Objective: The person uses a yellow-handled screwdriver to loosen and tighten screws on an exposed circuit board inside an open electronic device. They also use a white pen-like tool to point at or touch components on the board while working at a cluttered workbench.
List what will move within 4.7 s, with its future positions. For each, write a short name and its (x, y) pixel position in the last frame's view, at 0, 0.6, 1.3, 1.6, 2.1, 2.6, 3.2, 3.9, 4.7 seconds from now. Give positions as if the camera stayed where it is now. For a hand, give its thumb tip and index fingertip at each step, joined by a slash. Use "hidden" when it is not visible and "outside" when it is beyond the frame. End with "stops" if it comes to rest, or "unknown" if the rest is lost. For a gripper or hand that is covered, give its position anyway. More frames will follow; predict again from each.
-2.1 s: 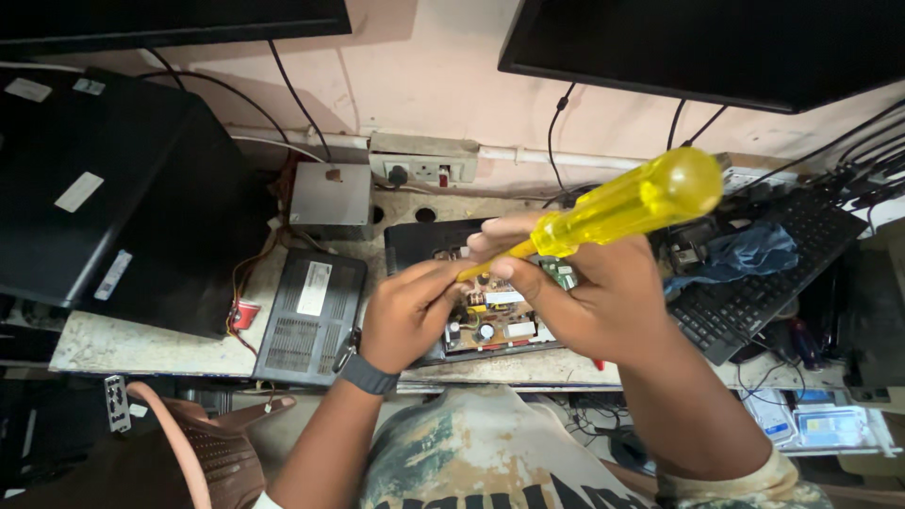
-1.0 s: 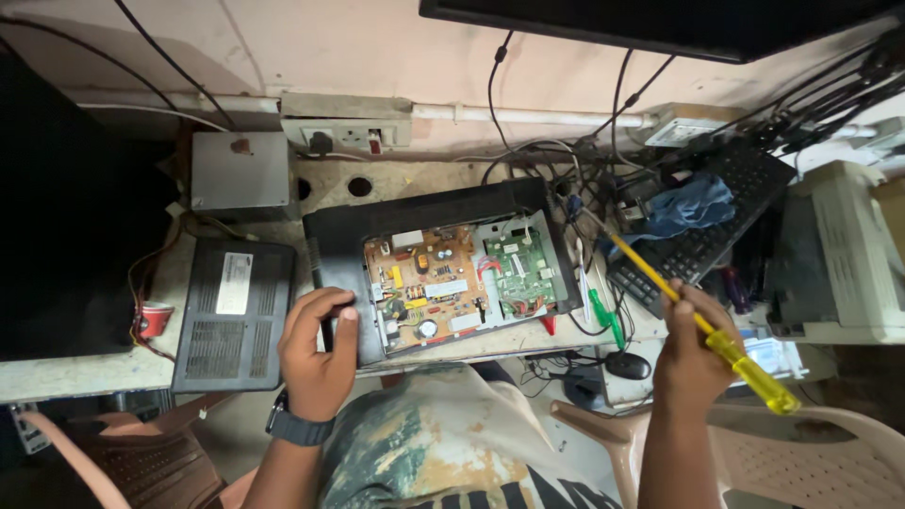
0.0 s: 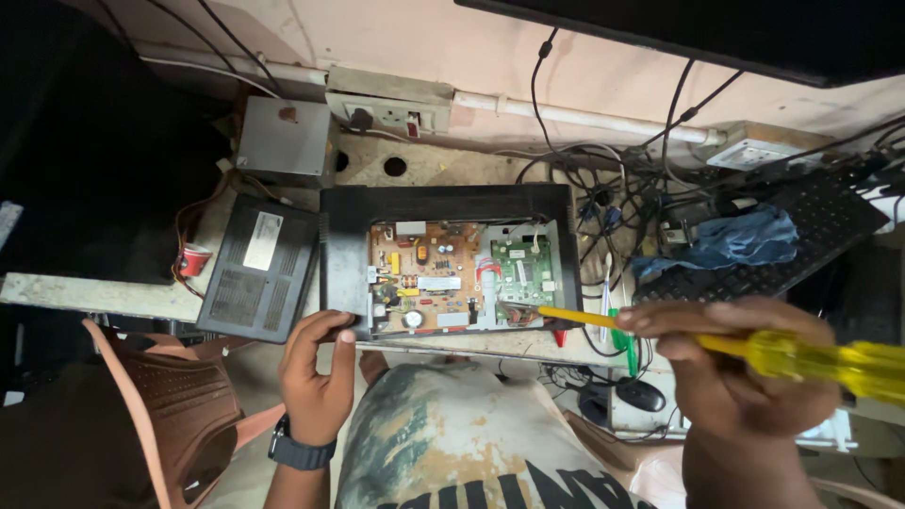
yellow-handled screwdriver: (735, 348) (642, 335) (604, 335) (599, 286) (625, 294) (622, 341) (555, 279) (551, 321) (545, 337)
left hand: (347, 331)/(344, 315) (347, 311)/(349, 295) (372, 300)/(375, 283) (495, 336)/(507, 296) (523, 326)/(535, 308) (528, 344)/(525, 317) (529, 333)/(518, 305) (514, 336)/(512, 308) (527, 334)/(518, 310)
right hand: (677, 339)/(734, 306) (573, 330)/(595, 300) (547, 337)/(547, 313) (538, 308)/(538, 284) (629, 288)/(632, 294) (774, 435)/(687, 386) (561, 307)/(614, 242) (593, 419)/(591, 343) (659, 419)/(605, 366)

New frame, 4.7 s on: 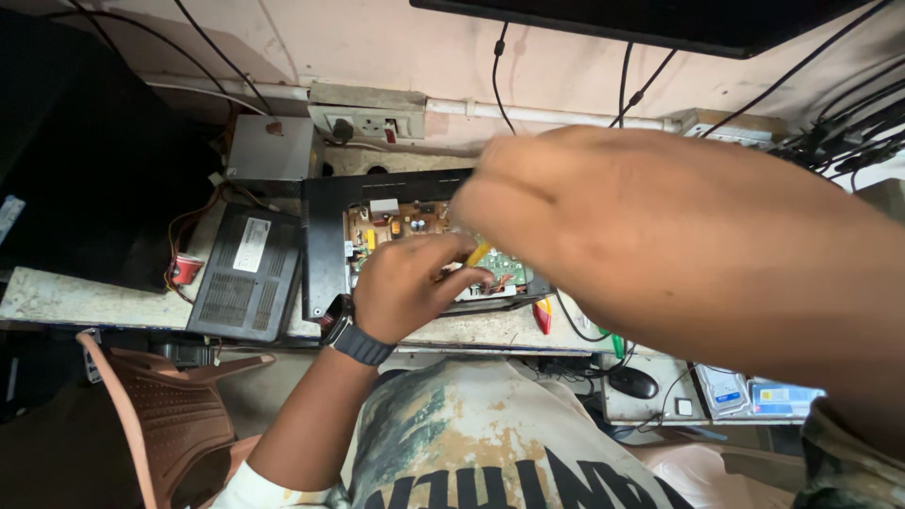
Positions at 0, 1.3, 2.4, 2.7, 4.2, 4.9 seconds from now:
yellow-handled screwdriver: (484, 247) (496, 202) (499, 227) (495, 221) (492, 217) (507, 225)
left hand: (484, 273)/(474, 250) (469, 265)/(477, 242) (473, 269)/(469, 246) (476, 273)/(467, 248) (463, 270)/(471, 261) (466, 267)/(470, 260)
right hand: (555, 263)/(503, 217) (488, 220)/(506, 109) (463, 238)/(510, 190) (464, 239)/(493, 203) (502, 247)/(467, 211) (518, 251)/(475, 216)

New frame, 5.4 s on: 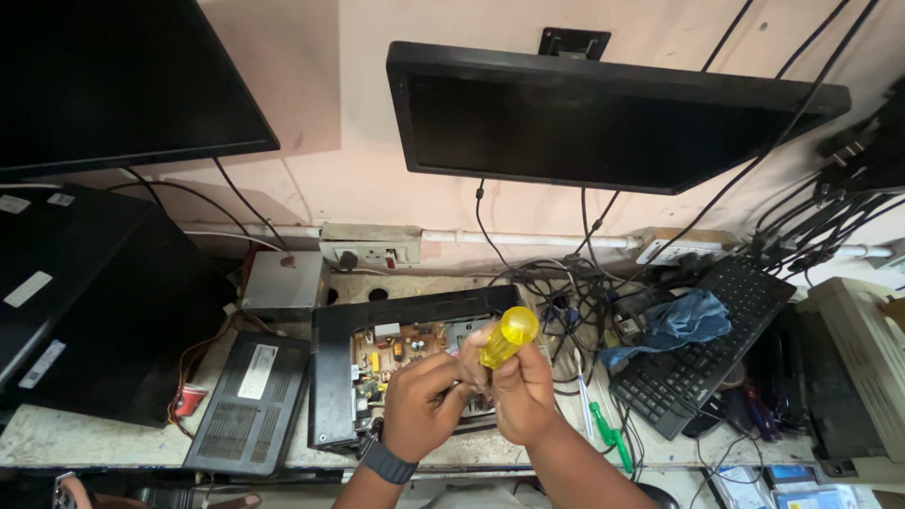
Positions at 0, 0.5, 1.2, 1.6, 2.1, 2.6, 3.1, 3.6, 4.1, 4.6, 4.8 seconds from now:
yellow-handled screwdriver: (499, 348) (498, 345) (498, 349) (500, 346) (499, 343) (498, 345) (487, 345) (475, 340) (492, 347) (505, 357) (504, 361)
right hand: (510, 370)/(474, 344) (510, 366)/(473, 340) (512, 371)/(476, 345) (513, 368)/(475, 342) (511, 365)/(475, 339) (508, 367)/(473, 342) (501, 367)/(462, 341) (489, 368)/(453, 337) (455, 376)/(479, 348) (479, 372)/(493, 356) (478, 377)/(481, 361)

